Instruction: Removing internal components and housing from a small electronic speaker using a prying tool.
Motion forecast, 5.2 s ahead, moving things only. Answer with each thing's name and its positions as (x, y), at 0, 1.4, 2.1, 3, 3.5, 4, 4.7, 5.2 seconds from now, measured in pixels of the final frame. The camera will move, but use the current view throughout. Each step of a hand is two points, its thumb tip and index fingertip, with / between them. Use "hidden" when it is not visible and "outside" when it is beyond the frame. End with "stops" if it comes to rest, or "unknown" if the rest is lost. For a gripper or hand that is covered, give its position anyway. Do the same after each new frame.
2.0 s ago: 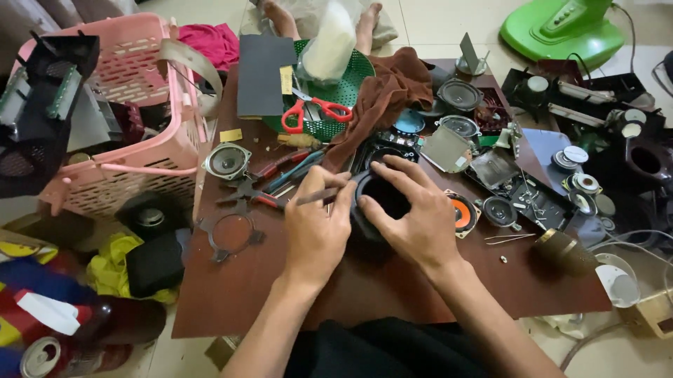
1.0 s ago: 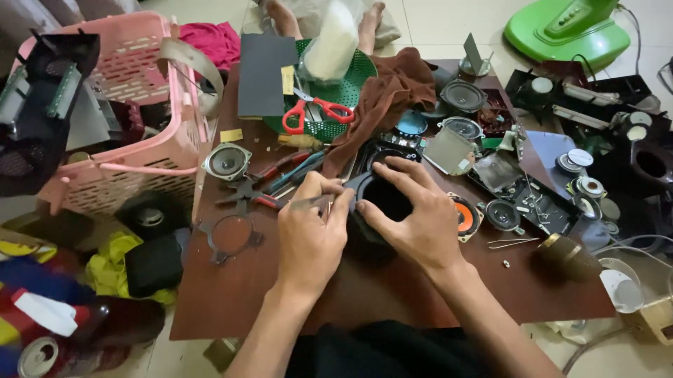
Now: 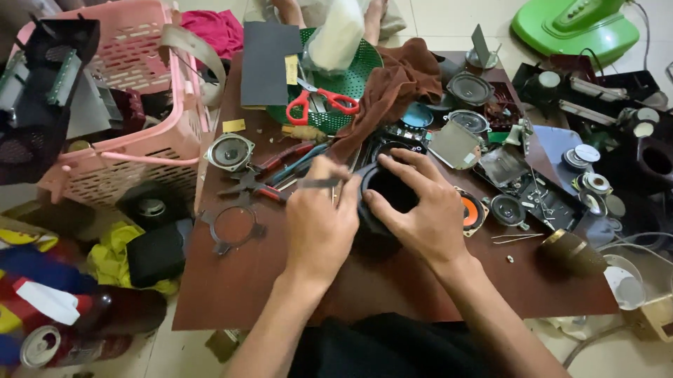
flat metal prying tool: (320, 183) (299, 258) (305, 230) hidden hidden hidden hidden hidden
small folded sandpaper piece: hidden hidden hidden hidden (349, 176) (342, 193) hidden hidden
left hand: (355, 180)/(347, 182) (318, 178)/(298, 180) (310, 176)/(310, 178) (359, 172)/(358, 174) (350, 180)/(350, 176) (350, 193)/(346, 192) (355, 190)/(351, 186) (352, 192)/(350, 192)
right hand: (366, 197)/(377, 157) (380, 184)/(384, 154) (378, 187)/(385, 152) (384, 189)/(387, 154) (368, 235)/(395, 168) (358, 251)/(410, 168) (357, 252)/(407, 174) (355, 252)/(406, 176)

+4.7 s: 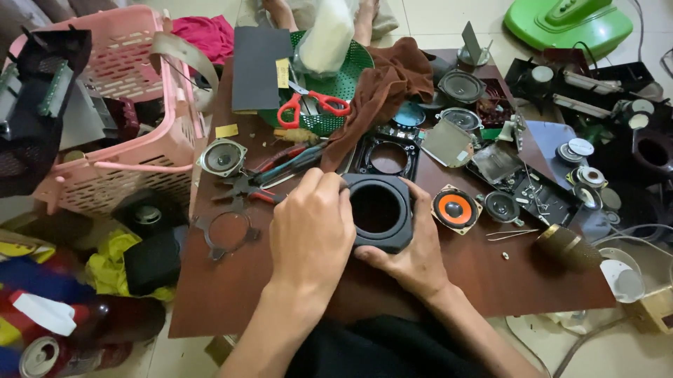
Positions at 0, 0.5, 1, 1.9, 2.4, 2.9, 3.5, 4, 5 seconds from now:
left hand: (347, 195)/(343, 192) (343, 197)/(342, 197) (346, 207)/(341, 208) (351, 196)/(347, 192) (348, 190)/(343, 194) (351, 200)/(347, 200) (346, 188)/(341, 191) (344, 197)/(338, 203) (337, 208)/(329, 207)
right hand: (351, 257)/(400, 178) (348, 258)/(399, 179) (353, 236)/(418, 173) (349, 237)/(421, 173) (353, 235)/(427, 176) (354, 236)/(433, 180) (359, 252)/(419, 175) (353, 248)/(441, 171) (355, 250)/(434, 188)

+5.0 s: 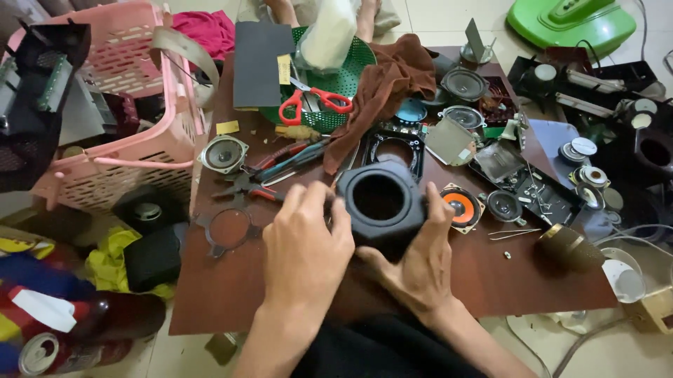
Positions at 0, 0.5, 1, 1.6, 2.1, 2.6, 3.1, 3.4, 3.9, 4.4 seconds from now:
black plastic speaker housing: (381, 206) (374, 210) (377, 209) (373, 209) (371, 211) (377, 202) (383, 203) (386, 198) stops
small folded sandpaper piece: (328, 210) (325, 192) (343, 174) hidden hidden (340, 177) (348, 190) (353, 198) (361, 210) (354, 189)
left hand: (339, 206)/(330, 205) (340, 186)/(341, 181) (350, 174)/(347, 171) (338, 188)/(333, 185) (335, 195)/(332, 190) (336, 189)/(330, 181) (340, 183)/(335, 183) (345, 195)/(341, 200) (363, 218)/(361, 216) (353, 197)/(352, 197)
right hand: (356, 249)/(436, 187) (364, 259)/(408, 178) (364, 258)/(413, 178) (354, 259)/(413, 182) (352, 260)/(409, 184) (361, 258)/(424, 176) (362, 249)/(420, 187) (357, 244)/(425, 185) (360, 238)/(432, 187) (360, 240)/(433, 184)

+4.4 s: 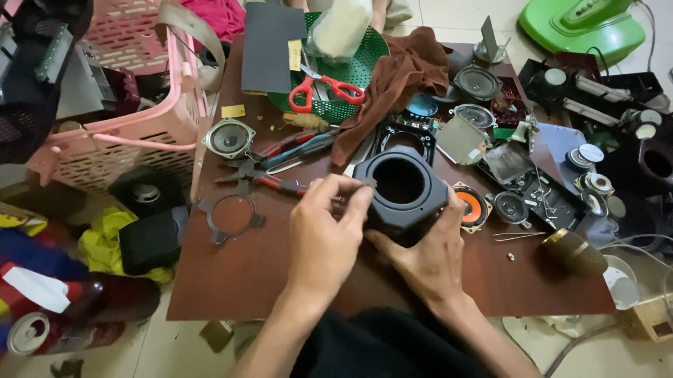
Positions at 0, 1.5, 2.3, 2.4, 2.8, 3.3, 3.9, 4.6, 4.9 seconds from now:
small folded sandpaper piece: (369, 184) (357, 181) (357, 170) (357, 169) (359, 173) (366, 186) (363, 179) (355, 158) (361, 160)
left hand: (368, 192)/(366, 191) (355, 191)/(354, 191) (353, 179)/(354, 187) (351, 178)/(352, 184) (355, 186)/(352, 188) (359, 196)/(358, 191) (360, 189)/(357, 186) (346, 167)/(353, 169) (356, 169)/(358, 168)
right hand: (368, 236)/(445, 183) (366, 234)/(438, 180) (375, 208)/(423, 159) (376, 209)/(422, 159) (384, 219)/(419, 163) (392, 220)/(416, 161) (392, 223)/(417, 163) (419, 218)/(410, 169) (370, 206)/(442, 152)

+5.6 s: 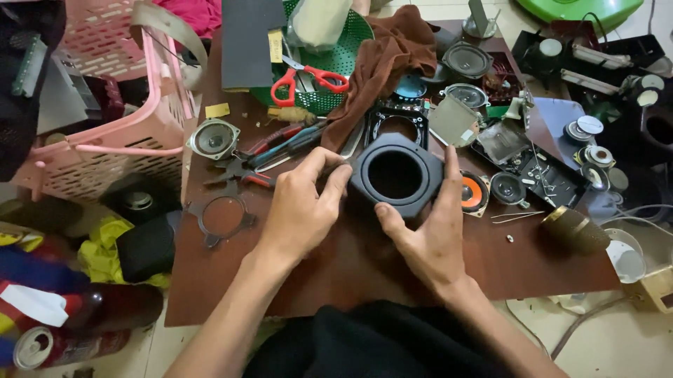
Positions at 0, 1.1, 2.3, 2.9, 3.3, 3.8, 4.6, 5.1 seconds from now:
small folded sandpaper piece: (347, 164) (356, 175) (362, 184) (356, 180) (357, 184) (351, 177) (371, 194) (370, 195)
left hand: (345, 174)/(346, 170) (354, 184)/(357, 180) (360, 190)/(361, 188) (356, 185)/(356, 183) (359, 189)/(357, 189) (350, 181)/(348, 184) (370, 196)/(372, 200) (368, 199)/(370, 202)
right hand: (385, 208)/(451, 151) (370, 220)/(424, 143) (369, 215)/(428, 140) (362, 209)/(435, 139) stops

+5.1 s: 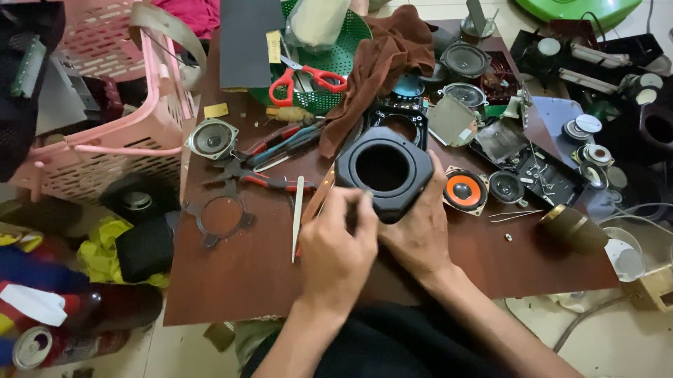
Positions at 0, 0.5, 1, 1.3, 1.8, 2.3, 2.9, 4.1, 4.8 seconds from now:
black plastic speaker housing: (384, 173) (388, 170) (384, 190) (385, 177) (385, 180) (386, 180) (386, 180) (404, 186) (399, 179)
small folded sandpaper piece: (367, 194) (375, 194) (324, 169) (336, 156) (351, 158) (348, 160) (345, 153) (348, 161) (359, 179)
left hand: (365, 198)/(367, 201) (372, 200)/(375, 203) (321, 174)/(326, 178) (336, 162)/(337, 163) (349, 164)/(347, 167) (345, 166)/(345, 170) (346, 165)/(344, 166) (346, 173)/(347, 171) (347, 185)/(349, 183)
right hand: (360, 207)/(432, 143) (364, 205)/(429, 143) (408, 152)/(408, 154) (364, 231)/(455, 160) (352, 229)/(440, 158) (356, 227)/(440, 155) (358, 229)/(436, 156) (378, 224)/(448, 127) (380, 222)/(430, 147)

